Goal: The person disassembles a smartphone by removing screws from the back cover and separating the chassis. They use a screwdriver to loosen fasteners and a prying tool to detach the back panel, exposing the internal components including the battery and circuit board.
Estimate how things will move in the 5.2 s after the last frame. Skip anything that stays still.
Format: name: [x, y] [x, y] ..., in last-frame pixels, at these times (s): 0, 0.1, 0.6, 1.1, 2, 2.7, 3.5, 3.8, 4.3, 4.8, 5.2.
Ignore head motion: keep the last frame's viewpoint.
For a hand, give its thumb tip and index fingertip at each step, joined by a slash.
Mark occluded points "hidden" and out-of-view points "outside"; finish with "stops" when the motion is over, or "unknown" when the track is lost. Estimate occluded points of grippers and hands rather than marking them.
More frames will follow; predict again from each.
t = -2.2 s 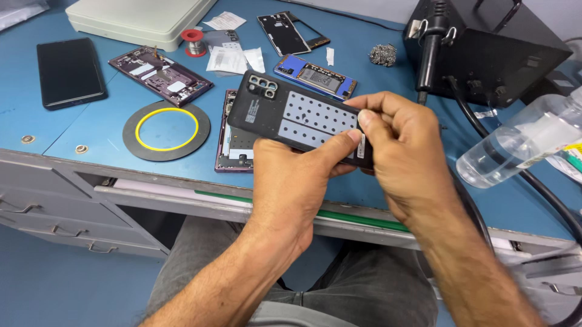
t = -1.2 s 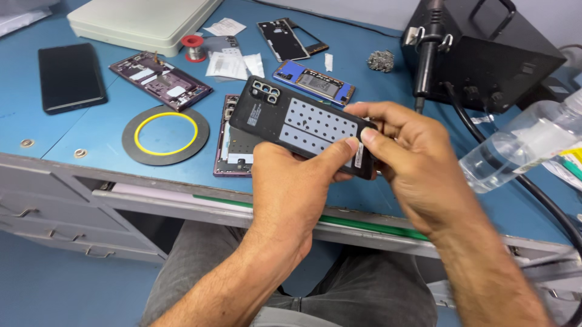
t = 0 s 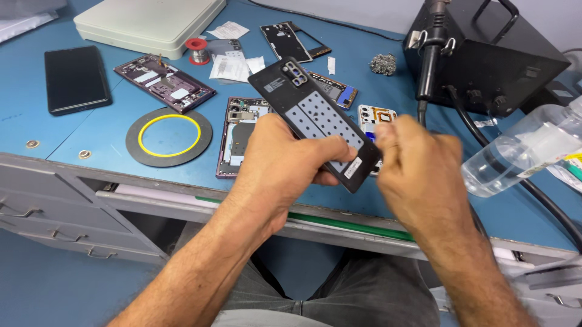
black phone back cover: [315, 123] [304, 121] [313, 123] [248, 95] [208, 65] [207, 63] [206, 68] [208, 68] [208, 68] [211, 73] [255, 108]
left hand: [345, 147]/[348, 143] [339, 144]/[339, 135] [341, 153]/[345, 147] [287, 123]/[287, 115] [258, 92]/[255, 80] [254, 88]/[252, 78] [255, 96]/[252, 90] [255, 96]/[253, 92] [255, 97]/[253, 93] [256, 103]/[253, 97] [289, 141]/[286, 133]
right hand: [378, 122]/[390, 144] [390, 119]/[397, 150] [368, 150]/[351, 164] [353, 167]/[345, 144] [282, 231]/[288, 179] [291, 216]/[283, 215] [295, 208]/[291, 184] [291, 209]/[290, 191] [297, 212]/[293, 183] [293, 221]/[293, 191] [337, 245]/[326, 229]

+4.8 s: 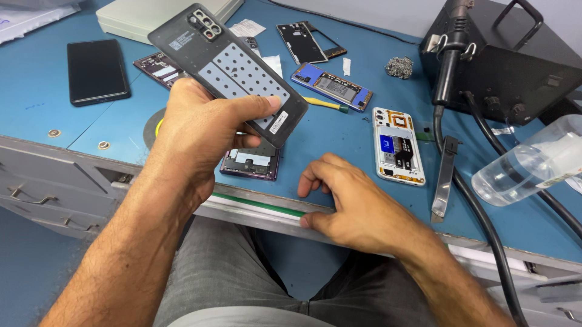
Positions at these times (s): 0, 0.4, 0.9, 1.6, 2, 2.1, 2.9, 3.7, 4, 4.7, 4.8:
black phone back cover: [230, 73] [271, 110] [364, 136] [368, 51] [374, 45] stops
white opened phone: [398, 146] [398, 146] [398, 146] [398, 146] [398, 146] [398, 146] [390, 144] [362, 171] stops
yellow screwdriver with green cap: [319, 103] [319, 103] [319, 103] [319, 103] [319, 103] [319, 103] [319, 103] [319, 103] [323, 98] [443, 103] [456, 111]
purple opened phone with black coil pad: [252, 156] [252, 156] [252, 156] [252, 156] [252, 156] [252, 156] [252, 156] [265, 134] [256, 133] [220, 119] [219, 122]
purple phone frame with white stickers: [158, 70] [158, 70] [158, 70] [158, 70] [158, 70] [158, 70] [158, 70] [158, 70] [158, 70] [157, 73] [174, 76]
black tape roll with yellow core: [156, 130] [156, 130] [156, 130] [156, 130] [156, 130] [156, 130] [156, 130] [156, 130] [156, 130] [141, 120] [158, 116]
left hand: [272, 104]/[269, 98] [303, 143]/[300, 135] [360, 175]/[335, 145] [289, 107]/[286, 137] [319, 168]/[309, 174] [320, 174]/[312, 179] [339, 66]/[336, 68] [289, 172]/[209, 91] [276, 165]/[210, 82] [252, 147]/[183, 63] [293, 141]/[248, 67]
right hand: [303, 225]/[303, 194] [346, 251]/[336, 234] [365, 194]/[362, 181] [391, 80]/[378, 79] [389, 48]/[389, 64] [393, 54]/[395, 69] [375, 173]/[422, 141] [362, 118]/[362, 101] [344, 112]/[345, 108] [444, 100]/[446, 87] [450, 119]/[487, 75]

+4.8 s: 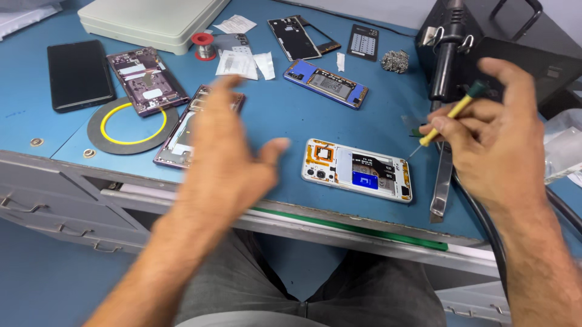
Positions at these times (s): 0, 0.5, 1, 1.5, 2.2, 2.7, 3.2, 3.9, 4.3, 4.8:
white opened phone: [357, 171] [360, 167] [345, 167] [341, 173] stops
yellow screwdriver with green cap: [446, 119] [457, 122] [432, 116] [430, 117] [434, 123] [439, 119] [470, 108] [456, 136] [449, 138] [445, 143]
left hand: [282, 143]/[232, 68] [402, 181]/[411, 108] [389, 196]/[391, 109] [395, 167]/[397, 88] [388, 170]/[387, 90] [390, 169]/[393, 87] [395, 168]/[411, 83] [372, 126]/[402, 88] [377, 192]/[403, 122] [378, 194]/[397, 122]
right hand: [443, 117]/[481, 71] [451, 122]/[481, 81] [407, 128]/[434, 87] [414, 123]/[421, 80] [421, 116]/[424, 79] [431, 122]/[438, 81] [465, 112]/[493, 60] [453, 136]/[473, 96] [445, 136]/[465, 97] [420, 143]/[441, 110]

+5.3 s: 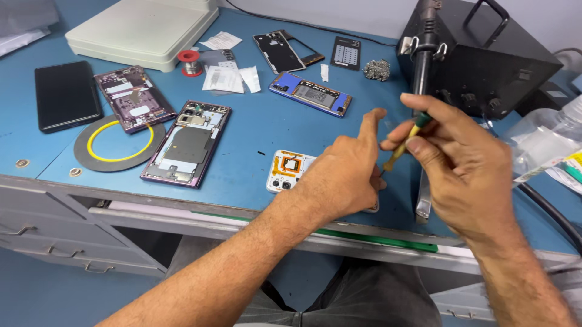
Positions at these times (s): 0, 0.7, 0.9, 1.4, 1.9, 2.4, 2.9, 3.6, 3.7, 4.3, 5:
yellow screwdriver with green cap: [406, 144] [402, 142] [404, 144] [403, 139] [430, 134] [452, 133] [413, 137] [385, 133] stops
left hand: [378, 189]/[378, 114] [372, 187]/[376, 108] [372, 187]/[374, 109] [373, 188]/[375, 109] [380, 191]/[386, 109] [362, 145]/[388, 91] [349, 166]/[374, 110] [360, 188]/[369, 115] [359, 187]/[369, 114] [361, 188]/[369, 112] [359, 185]/[368, 108]
right hand: [407, 142]/[404, 105] [410, 142]/[407, 106] [410, 140]/[407, 103] [404, 147]/[410, 102] [438, 133]/[454, 86] [466, 127]/[490, 82] [423, 134]/[436, 95] [384, 134]/[386, 97] [383, 125]/[388, 95] [384, 132]/[389, 93] [378, 130]/[391, 88]

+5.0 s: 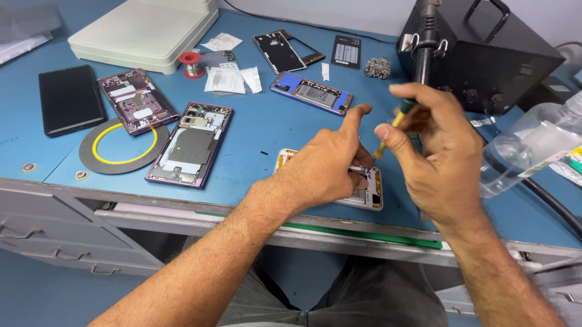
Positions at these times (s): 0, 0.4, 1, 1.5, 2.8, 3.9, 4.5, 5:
white opened phone: [329, 180] [330, 181] [331, 184] [330, 191] [328, 200] stops
yellow screwdriver with green cap: [391, 130] [393, 128] [429, 124] [449, 152] [444, 175] [429, 178] [425, 179] [412, 179]
left hand: [362, 182]/[371, 106] [364, 184]/[374, 107] [372, 183]/[392, 100] [367, 182]/[391, 134] [364, 193]/[396, 139] [360, 201]/[393, 162] [359, 214]/[388, 163] [355, 213]/[384, 161]
right hand: [381, 127]/[393, 86] [391, 130]/[395, 88] [434, 123]/[456, 78] [455, 146]/[479, 99] [452, 175]/[472, 130] [438, 178]/[457, 136] [432, 179]/[453, 137] [409, 185]/[421, 139]

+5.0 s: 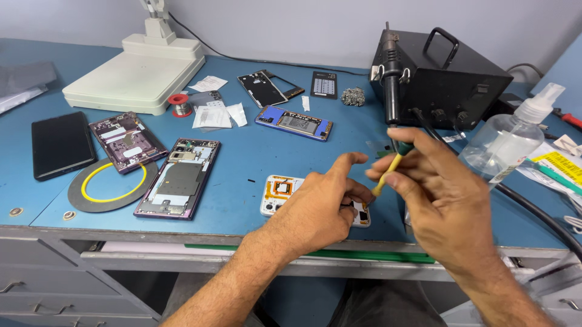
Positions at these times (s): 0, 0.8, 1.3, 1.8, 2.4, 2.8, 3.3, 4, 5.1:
yellow screwdriver with green cap: [390, 171] [388, 166] [388, 169] [390, 167] [424, 151] [400, 174] [398, 178] [385, 180] [391, 177]
left hand: [344, 210]/[364, 159] [344, 210]/[361, 155] [363, 210]/[368, 150] [365, 211]/[370, 142] [370, 215]/[383, 146] [339, 163]/[355, 114] [352, 205]/[376, 154] [363, 219]/[372, 155] [367, 221]/[369, 144]
right hand: [388, 177]/[393, 133] [387, 171]/[390, 131] [380, 172]/[387, 126] [387, 168]/[391, 125] [431, 150]/[450, 107] [408, 171]/[415, 130] [402, 177]/[409, 134] [382, 190]/[381, 145] [397, 175]/[388, 137]

